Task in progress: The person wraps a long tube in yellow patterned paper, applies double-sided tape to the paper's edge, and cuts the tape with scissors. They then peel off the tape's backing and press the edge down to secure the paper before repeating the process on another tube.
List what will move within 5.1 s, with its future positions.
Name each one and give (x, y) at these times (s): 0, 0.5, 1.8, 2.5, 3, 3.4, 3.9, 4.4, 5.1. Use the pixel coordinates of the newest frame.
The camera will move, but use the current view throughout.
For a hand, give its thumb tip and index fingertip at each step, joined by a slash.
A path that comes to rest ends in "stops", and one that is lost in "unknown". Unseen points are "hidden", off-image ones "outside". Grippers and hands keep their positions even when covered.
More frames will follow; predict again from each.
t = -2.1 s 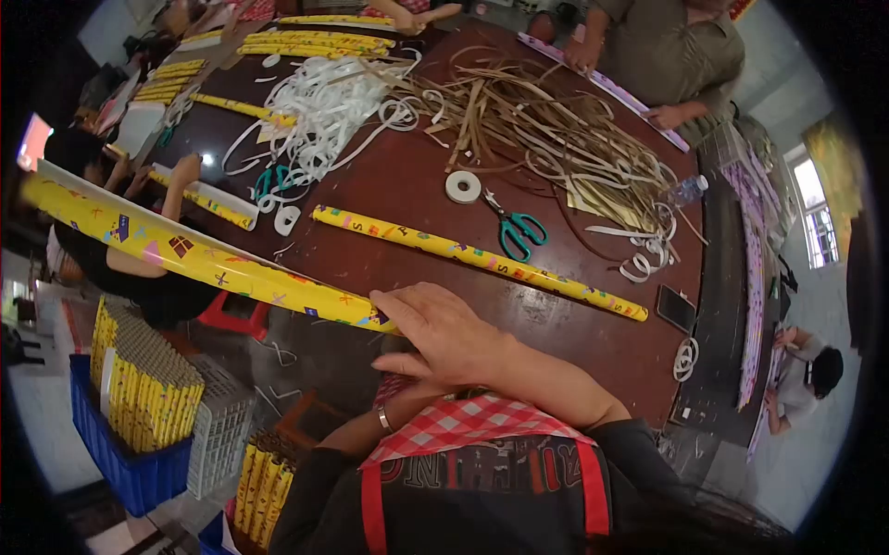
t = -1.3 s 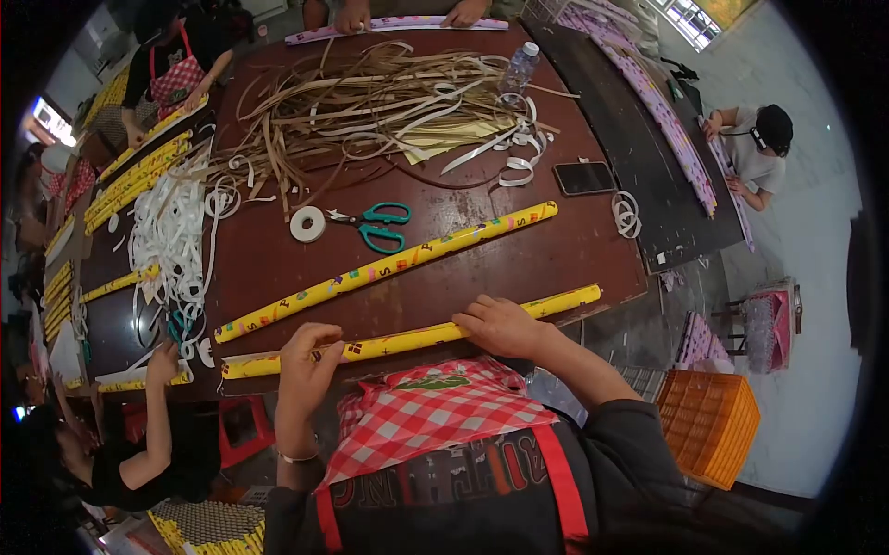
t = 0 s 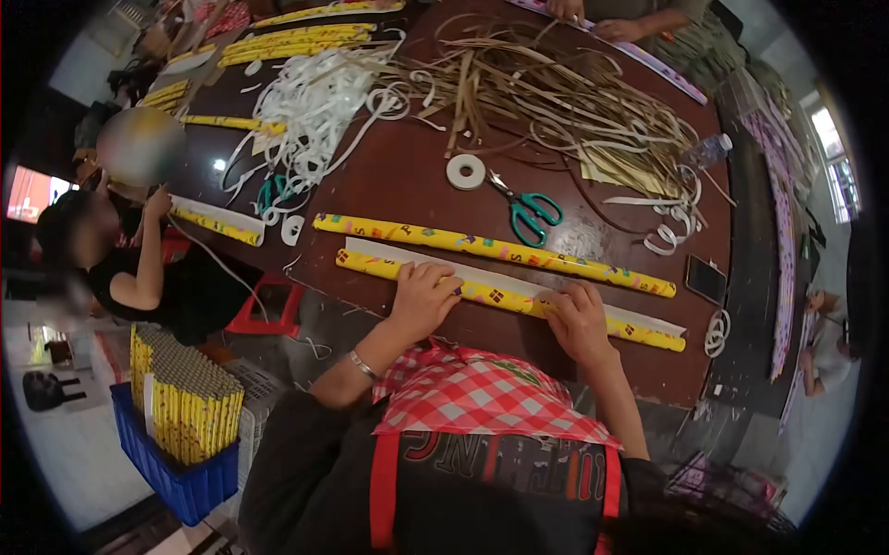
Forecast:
yellow patterned tube with loose paper flap: (506, 297) (494, 293) (475, 285) (487, 290) (488, 290) (491, 291) (493, 291) (502, 292) (516, 293)
left hand: (455, 300)/(458, 285) (453, 284)/(453, 264) (389, 235)/(394, 215) (355, 230)/(349, 208) (357, 229)/(350, 206) (356, 236)/(353, 211) (358, 223)/(354, 201) (374, 209)/(374, 183) (489, 182)/(485, 179)
right hand: (550, 314)/(553, 297) (510, 289)/(518, 258) (516, 280)/(525, 245) stops

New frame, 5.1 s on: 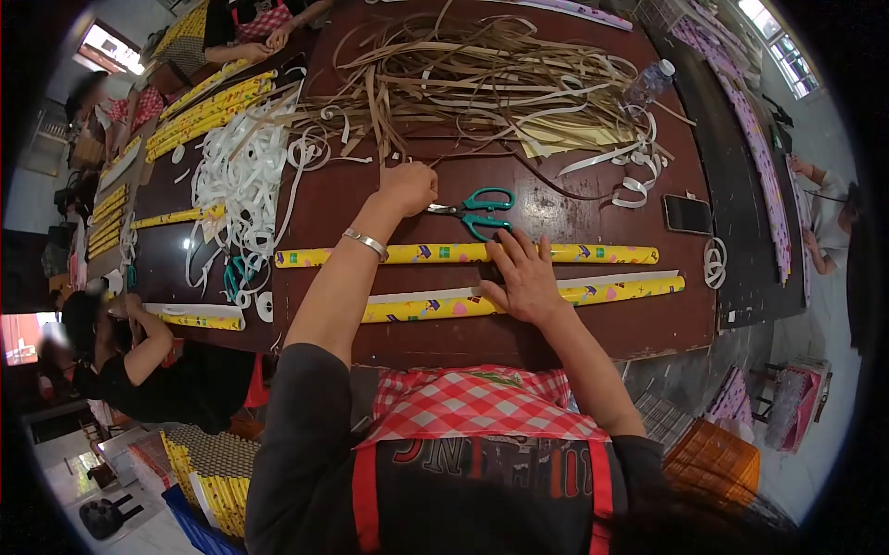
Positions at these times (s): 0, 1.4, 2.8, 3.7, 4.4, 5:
yellow patterned tube with loose paper flap: (493, 304) (483, 304) (479, 296) (483, 298) (485, 297) (479, 317)
white double-sided tape roll: (407, 196) (407, 196) (456, 269) (453, 287) (466, 276) (514, 277)
left hand: (431, 198)/(428, 196) (335, 206)/(325, 188) (447, 285)/(454, 265) (452, 303)/(458, 292) (462, 287)/(468, 277) (495, 278)/(512, 271)
right hand: (484, 285)/(493, 243) (486, 284)/(493, 244) (491, 279)/(494, 237) (532, 315)/(530, 295) (527, 312)/(524, 294) (518, 330)/(513, 311)

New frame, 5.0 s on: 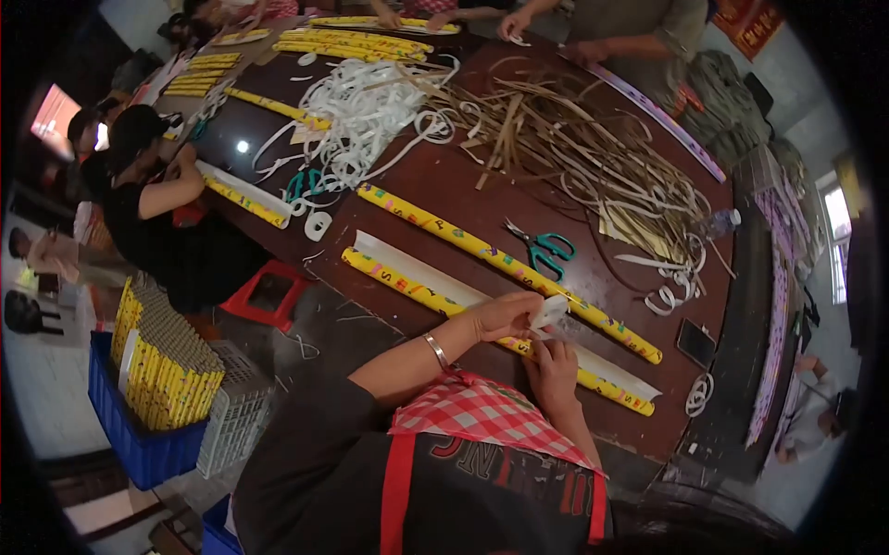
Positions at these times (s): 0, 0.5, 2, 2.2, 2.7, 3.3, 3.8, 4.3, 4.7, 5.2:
yellow patterned tube with loose paper flap: (500, 334) (512, 350) stops
white double-sided tape roll: (550, 312) (539, 319) (550, 327) (549, 323) (555, 317) (559, 322) (558, 324) (558, 324) (560, 326) (566, 332)
teal-handled scissors: (542, 248) (542, 248) (542, 248) (535, 246) (603, 273) (595, 359) (595, 354) (595, 353) (612, 343) (594, 280)
left hand: (538, 304)/(550, 308) (545, 307)/(561, 310) (556, 306)/(559, 328) (552, 305)/(573, 319) (555, 308)/(565, 316) (560, 320)/(566, 322) (559, 325)/(556, 332) (557, 324)/(556, 331) (560, 321)/(569, 319) (565, 327)/(573, 326)
right hand: (528, 359)/(534, 341) (534, 368)/(546, 354) (584, 287)/(587, 275) (552, 270)/(553, 248) (603, 300)/(615, 267) (581, 384)/(610, 343) (579, 380)/(608, 335) (581, 378)/(608, 337) (598, 363)/(617, 332) (604, 301)/(611, 279)

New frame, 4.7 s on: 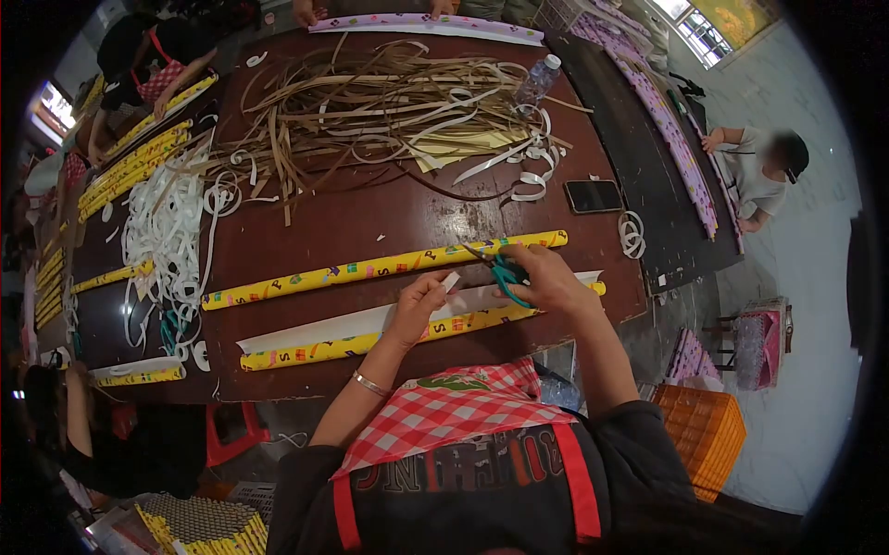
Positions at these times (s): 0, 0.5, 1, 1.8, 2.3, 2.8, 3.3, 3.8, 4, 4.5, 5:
fully wrapped yellow patterned tube: (388, 265) (388, 265) (388, 265) (383, 246) (376, 240) (378, 249) stops
white double-sided tape roll: (447, 283) (454, 285) (457, 276) (444, 262) (428, 256) (438, 258) (470, 288) (456, 289) (470, 291) (497, 283) (493, 254)
teal-handled scissors: (500, 269) (447, 220) (443, 204) stops
left hand: (438, 286)/(448, 274) (446, 288)/(456, 278) (451, 275)/(460, 280) (443, 258)/(447, 266) (427, 227)/(435, 244) (430, 249)/(441, 260) (465, 294)/(461, 307) (475, 305)/(452, 299) (488, 311)/(468, 303) (506, 297)/(497, 290) (511, 273)/(493, 258)
right hand: (500, 297)/(498, 256) (470, 231)/(463, 206) (507, 264)/(505, 257) (499, 315)/(498, 303) (497, 320)/(501, 307) stops

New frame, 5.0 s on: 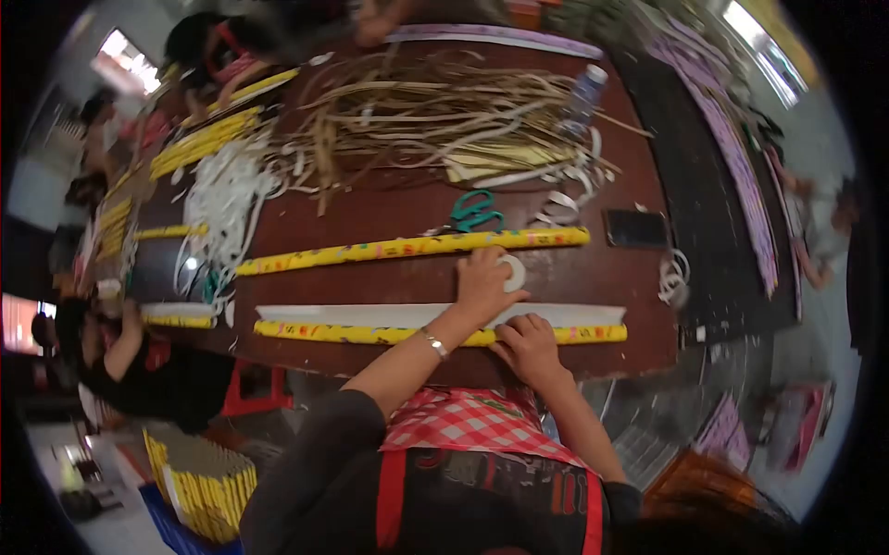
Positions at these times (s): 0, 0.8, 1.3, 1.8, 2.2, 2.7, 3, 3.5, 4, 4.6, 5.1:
yellow patterned tube with loose paper flap: (442, 334) (402, 333) stops
fully wrapped yellow patterned tube: (417, 246) (410, 229) (415, 222) (422, 231) stops
left hand: (523, 297)/(508, 277) (347, 273)/(336, 257) (354, 264)/(342, 239) (354, 266)/(343, 248) (341, 270)/(334, 247) (331, 269)/(330, 250) (296, 270)/(282, 249) (267, 268)/(260, 255) (272, 266)/(259, 255) (271, 266)/(261, 254) (274, 275)/(262, 254)

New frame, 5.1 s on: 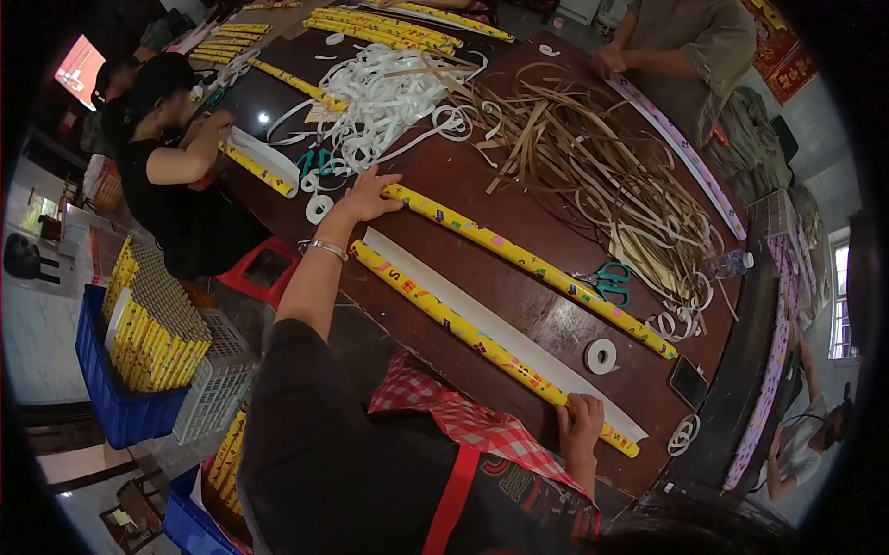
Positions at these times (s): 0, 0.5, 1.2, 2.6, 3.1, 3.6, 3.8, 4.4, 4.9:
left hand: (400, 208)/(398, 178) (405, 202)/(408, 183) (415, 200)/(415, 187) (412, 201)/(411, 191) (415, 202)/(412, 193) (413, 184)/(414, 174) (417, 178)/(413, 170) (417, 186)/(414, 172) (418, 178)/(413, 177)

